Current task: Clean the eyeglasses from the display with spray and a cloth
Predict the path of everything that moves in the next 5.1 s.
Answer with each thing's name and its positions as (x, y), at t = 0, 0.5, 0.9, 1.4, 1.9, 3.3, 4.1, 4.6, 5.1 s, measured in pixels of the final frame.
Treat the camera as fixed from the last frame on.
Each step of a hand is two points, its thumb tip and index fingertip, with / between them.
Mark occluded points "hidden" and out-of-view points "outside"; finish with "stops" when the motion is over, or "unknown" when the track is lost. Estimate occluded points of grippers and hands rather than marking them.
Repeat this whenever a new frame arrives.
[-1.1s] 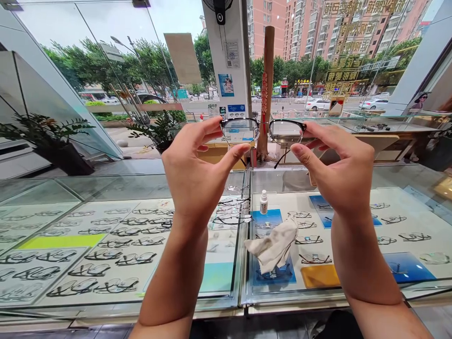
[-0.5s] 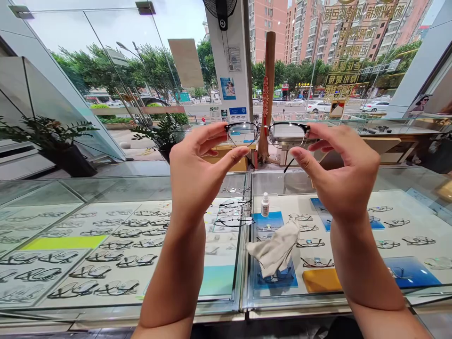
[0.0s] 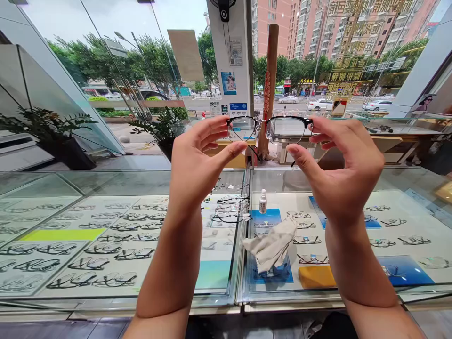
black half-rim eyeglasses: (267, 127) (264, 128) (263, 123) (261, 119) (266, 124) (273, 127) (278, 122) (283, 126) (283, 124)
left hand: (253, 145)/(233, 119) (256, 144)/(229, 118) (255, 142)/(228, 110) (263, 141)/(222, 97) (254, 139)/(216, 109) (262, 148)/(228, 111) (243, 122)/(253, 128) (256, 125)/(271, 149) (241, 133)/(234, 144)
right hand: (294, 148)/(305, 119) (293, 147)/(299, 121) (291, 143)/(299, 115) (290, 143)/(303, 106) (312, 128)/(304, 112) (319, 123)/(306, 123) (293, 142)/(286, 135) (280, 150)/(280, 146) (279, 149)/(279, 149)

